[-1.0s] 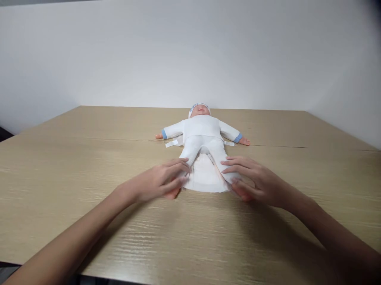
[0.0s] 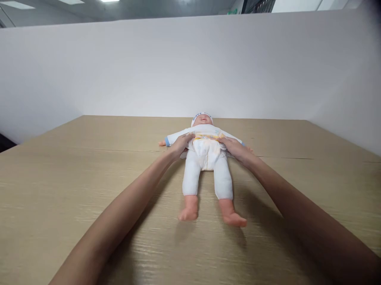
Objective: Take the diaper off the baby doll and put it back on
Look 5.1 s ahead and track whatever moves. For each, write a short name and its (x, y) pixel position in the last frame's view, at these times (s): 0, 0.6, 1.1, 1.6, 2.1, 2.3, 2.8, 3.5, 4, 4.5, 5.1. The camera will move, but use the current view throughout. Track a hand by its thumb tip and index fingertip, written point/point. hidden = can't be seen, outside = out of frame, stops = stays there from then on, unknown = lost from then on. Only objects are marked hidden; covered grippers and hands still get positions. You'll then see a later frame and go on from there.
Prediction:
white disposable diaper: (207, 151) (208, 170) (209, 176) (209, 177) (207, 172) (202, 176) (205, 178) (207, 177) stops
right hand: (216, 138)/(214, 143) (234, 160)/(235, 161) (238, 173)/(249, 176) (215, 152)/(223, 158) (226, 168)/(218, 153) (194, 159)/(197, 159) (190, 160)/(199, 157) (200, 155)/(206, 154) (214, 216)/(211, 210) (215, 198)/(217, 201) (213, 201)/(215, 196)

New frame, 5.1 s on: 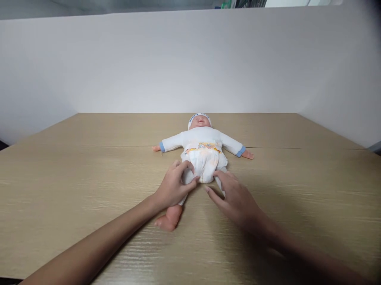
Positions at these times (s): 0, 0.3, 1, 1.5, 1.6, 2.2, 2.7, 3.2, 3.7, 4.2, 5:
baby doll in white outfit: (202, 146) (202, 146) (202, 146) (202, 146) (202, 146) (204, 150) hidden outside hidden hidden outside
white disposable diaper: (204, 163) (203, 164) (204, 164) (202, 163) (203, 163) (205, 165) hidden hidden hidden hidden outside
left hand: (198, 178)/(193, 175) (197, 176)/(186, 167) (196, 169)/(193, 174) (181, 161)/(185, 166) (176, 156)/(177, 157) (182, 148)/(175, 143) outside outside outside outside outside
right hand: (209, 186)/(210, 182) (214, 176)/(220, 174) (215, 175)/(216, 177) (231, 162)/(230, 164) (233, 154)/(231, 151) (225, 142)/(228, 141) outside outside unknown

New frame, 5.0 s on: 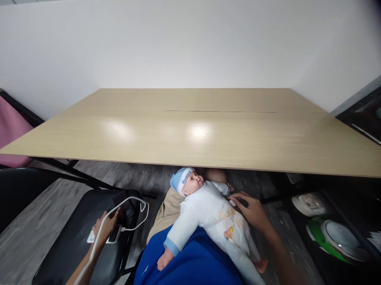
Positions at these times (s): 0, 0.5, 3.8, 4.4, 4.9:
baby doll in white outfit: (213, 214) (213, 214) (197, 214) (191, 219) (213, 218)
white disposable diaper: (233, 228) (232, 228) (218, 177) stops
left hand: (120, 209)/(115, 217) (116, 205)/(113, 212) (241, 260)/(235, 233) (239, 245)/(229, 230) (171, 231)/(173, 222)
right hand: (232, 197)/(230, 199) (228, 220)/(235, 227) (242, 185)/(241, 182) (198, 190)/(194, 187) (226, 187)/(222, 175)

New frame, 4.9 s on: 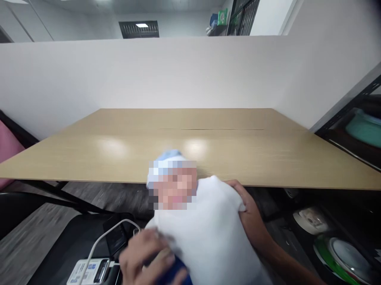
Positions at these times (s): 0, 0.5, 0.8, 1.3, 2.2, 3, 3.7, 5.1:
baby doll in white outfit: (214, 241) (213, 198) (212, 196) (202, 164) (195, 127) (195, 125) stops
left hand: (171, 260)/(173, 249) (179, 185)/(180, 172) (175, 182)/(176, 173) (178, 157)/(169, 154) (173, 125)/(170, 120) (173, 126)/(169, 122) (175, 134)/(179, 141) unknown
right hand: (225, 207)/(220, 194) (232, 176)/(233, 169) (239, 179)/(240, 174) (228, 159)/(229, 156) (216, 127)/(218, 124) (217, 128)/(220, 125) (224, 139)/(221, 142) (190, 269)/outside

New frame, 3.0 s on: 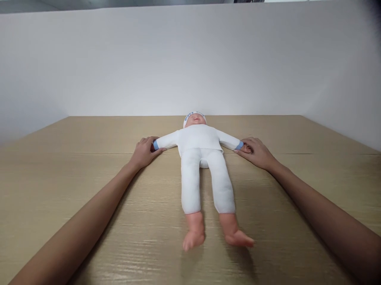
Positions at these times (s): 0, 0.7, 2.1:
baby doll in white outfit: (201, 148) (206, 154) (206, 154)
left hand: (165, 149)/(160, 141) (161, 195)/(173, 202) unknown
right hand: (235, 152)/(238, 146) (263, 190)/(259, 197) unknown

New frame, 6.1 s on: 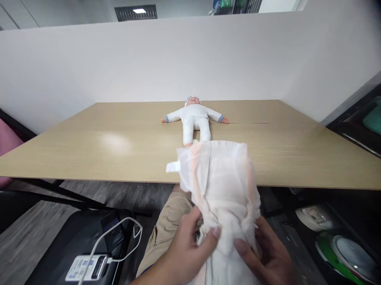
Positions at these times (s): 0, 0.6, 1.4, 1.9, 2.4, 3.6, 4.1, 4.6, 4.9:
baby doll in white outfit: (195, 118) (195, 118) (195, 118) (195, 118) (195, 118) (195, 107) (195, 109) (192, 114) (191, 115)
white disposable diaper: (221, 212) (203, 194) (201, 180) (200, 183) (199, 182) (196, 151) (193, 138) stops
left hand: (220, 227)/(221, 212) (196, 197)/(198, 199) (174, 180)/(180, 178) (177, 149)/(189, 136) (186, 148)/(208, 142) (200, 101)/(199, 96) (199, 107)/(203, 101) (183, 134)/(189, 129) (169, 144)/(185, 140)

